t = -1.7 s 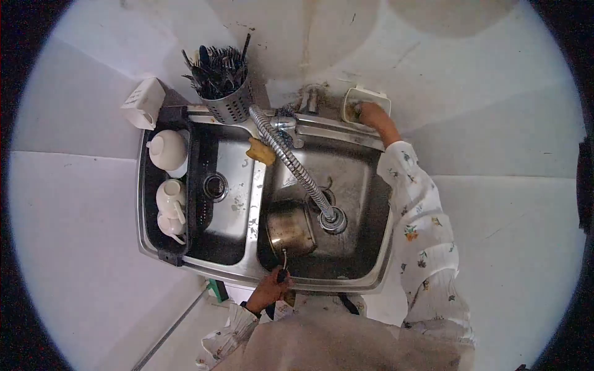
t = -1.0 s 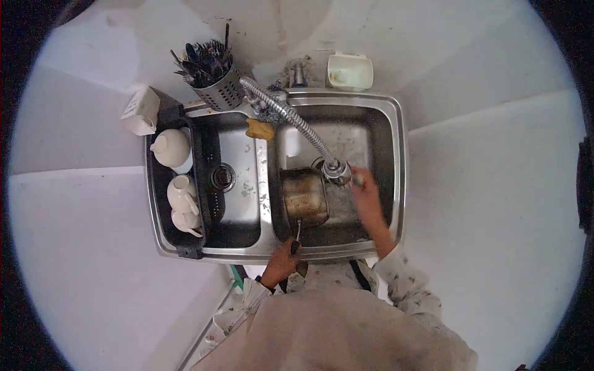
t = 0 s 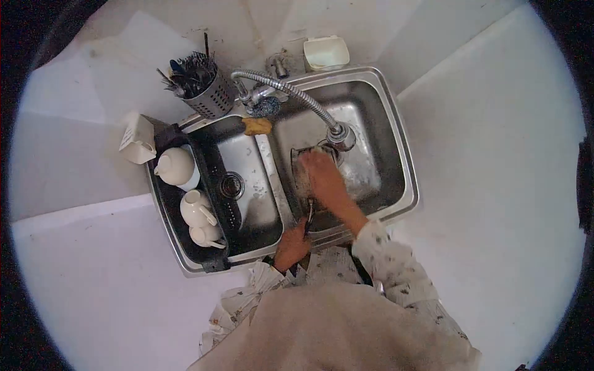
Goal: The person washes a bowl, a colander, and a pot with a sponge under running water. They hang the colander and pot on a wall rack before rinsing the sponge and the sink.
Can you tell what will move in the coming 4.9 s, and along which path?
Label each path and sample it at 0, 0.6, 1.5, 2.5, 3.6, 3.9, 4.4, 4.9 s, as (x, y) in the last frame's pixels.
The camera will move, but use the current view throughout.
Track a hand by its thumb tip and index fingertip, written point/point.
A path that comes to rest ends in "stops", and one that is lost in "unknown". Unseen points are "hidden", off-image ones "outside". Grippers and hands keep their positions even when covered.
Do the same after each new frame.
steel saucepan with black handle: (314, 174) (324, 177) (325, 179) (329, 169) (346, 173) (348, 174) (336, 173) (338, 176)
yellow and green sponge: (307, 158) hidden hidden hidden (317, 158) (318, 160) (343, 188) (344, 187)
left hand: (306, 236)/(303, 219) (325, 232)/(322, 224) (321, 234)/(321, 227) (308, 217)/(304, 202) (312, 224)/(304, 209) (311, 223)/(306, 207) (299, 218)/(295, 199) (297, 216)/(293, 198)
right hand: (312, 171)/(305, 159) (359, 168)/(349, 166) (352, 166)/(351, 157) (342, 167)/(364, 160) (325, 169)/(315, 156) (328, 171)/(315, 159) (351, 193)/(341, 186) (343, 187)/(342, 183)

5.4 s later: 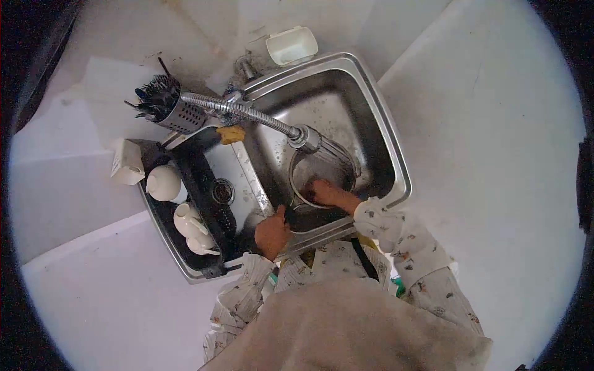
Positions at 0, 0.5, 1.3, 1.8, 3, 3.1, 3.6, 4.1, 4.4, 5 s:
yellow and green sponge: (311, 188) (305, 181) (302, 176) (310, 191) (324, 189) (308, 191) hidden hidden hidden hidden
left hand: (286, 224)/(281, 205) (289, 217)/(282, 202) (294, 202)/(283, 205) stops
right hand: (316, 195)/(309, 189) (312, 188)/(306, 182) (305, 177)/(305, 172) (312, 190)/(313, 188) (324, 191)/(326, 188) (306, 188)/(306, 188) (348, 181)/(345, 172) (304, 162)/(298, 151) (326, 166)/(323, 154) (329, 188)/(324, 185)

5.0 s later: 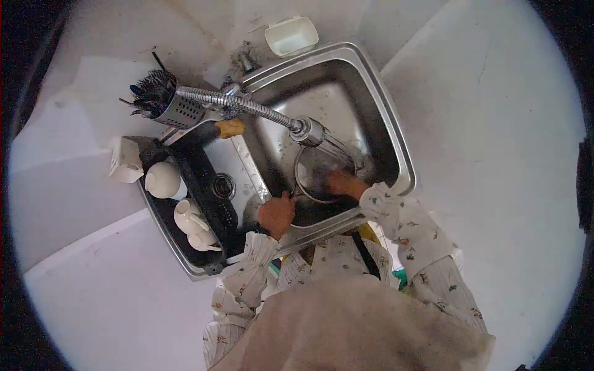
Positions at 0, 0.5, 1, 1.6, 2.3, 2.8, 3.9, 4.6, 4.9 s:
yellow and green sponge: hidden (309, 187) (322, 191) (322, 189) (314, 183) (309, 178) hidden hidden hidden
left hand: (295, 196)/(285, 194) (296, 198)/(285, 196) (294, 195)/(284, 192) (293, 190)/(285, 186) (294, 185)/(282, 190) (289, 187)/(282, 186) (297, 191)/(295, 191) (290, 186)/(287, 188) (291, 184)/(283, 187)
right hand: (331, 181)/(326, 177) (312, 190)/(308, 190) (321, 190)/(323, 188) (319, 191)/(320, 193) (312, 190)/(315, 188) (311, 171)/(307, 173) (339, 157)/(332, 149) (337, 175)/(335, 168) (322, 202)/(324, 191)

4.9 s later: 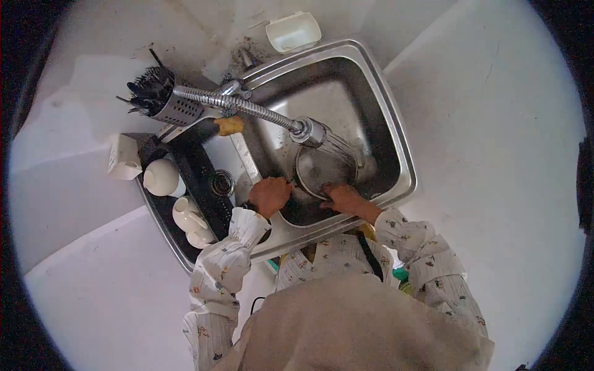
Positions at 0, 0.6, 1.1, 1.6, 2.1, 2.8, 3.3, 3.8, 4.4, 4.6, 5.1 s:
steel saucepan with black handle: (326, 169) (327, 185) (323, 172) (303, 157) (307, 157) (298, 163) (296, 161) (320, 170) (317, 174) (312, 172) (311, 154)
yellow and green sponge: hidden (321, 167) (339, 109) (315, 104) (312, 96) (292, 40) (302, 32) (326, 161) hidden hidden hidden
flexible chrome faucet sprayer: (308, 132) (308, 132) (308, 132) (304, 112) (299, 113) (303, 126) stops
left hand: (290, 184)/(282, 186) (283, 215)/(271, 210) (295, 218)/(282, 211) (291, 210)/(280, 212) (300, 212)/(293, 212) (306, 218)/(297, 203) (306, 217)/(297, 203) (306, 229)/(301, 209) (302, 236)/(299, 218) (306, 240)/(307, 224) (312, 219)/(312, 203)
right hand: (321, 202)/(322, 191) (314, 184)/(322, 167) (334, 114)/(336, 99) (307, 127)/(313, 92) (309, 124)/(312, 90) (288, 37)/(289, 37) (303, 28)/(297, 24) (331, 166)/(328, 154) (328, 136)/(322, 131) (342, 139)/(336, 135) (325, 192)/(324, 190)

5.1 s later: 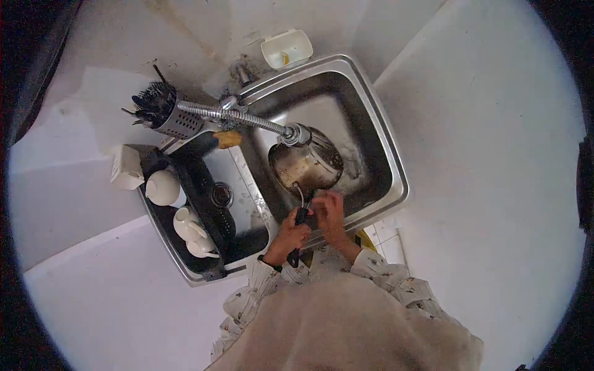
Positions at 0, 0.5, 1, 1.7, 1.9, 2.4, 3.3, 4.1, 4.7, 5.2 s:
steel saucepan with black handle: (305, 162) (305, 169) (300, 175) (309, 166) (305, 157) (307, 163) (300, 163) (310, 168) (301, 172) (299, 170)
yellow and green sponge: hidden hidden hidden (334, 151) (339, 162) (351, 162) hidden (281, 174) hidden hidden
left hand: (308, 225)/(308, 210) (311, 225)/(311, 212) (310, 231)/(308, 219) (299, 224)/(294, 205) (284, 216)/(275, 199) (316, 215)/(315, 219) (307, 227)/(304, 221) (317, 232)/(313, 226) (307, 231)/(303, 230) (302, 232)/(299, 227)
right hand: (320, 199)/(318, 197) (341, 166)/(345, 162) (322, 165)/(317, 154) (328, 152)/(336, 147) (327, 156)/(341, 151) (339, 164)/(344, 154) (319, 177)/(318, 173) (286, 172)/(286, 179) (305, 165)/(300, 153) (308, 185)/(307, 180)

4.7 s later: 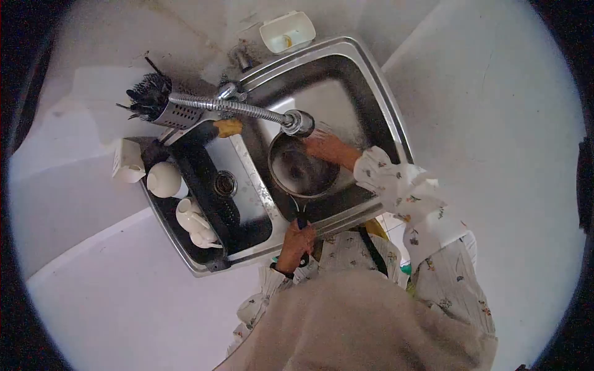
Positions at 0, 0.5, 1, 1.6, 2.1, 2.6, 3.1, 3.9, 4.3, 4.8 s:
steel saucepan with black handle: (304, 162) (303, 159) (306, 160) (321, 168) (318, 159) (304, 156) (316, 152) (313, 149) (315, 145) (316, 144)
yellow and green sponge: hidden hidden (304, 180) (304, 164) (304, 148) (297, 169) (303, 153) hidden hidden (315, 166)
left hand: (311, 224)/(307, 223) (305, 223)/(303, 218) (314, 221)/(309, 214) (323, 231)/(318, 220) (320, 226)/(315, 215) (309, 223)/(307, 213) (311, 215)/(308, 206) (305, 196)/(302, 200) (305, 195)/(298, 185) (305, 191)/(299, 186)
right hand: (310, 153)/(304, 140) (312, 174)/(311, 169) (304, 184)/(303, 181) (306, 120)/(310, 113) (303, 146)/(306, 138) (307, 178)/(300, 171) (310, 159)/(303, 144) (306, 158)/(301, 146) (311, 157)/(309, 152) (315, 157)/(308, 148)

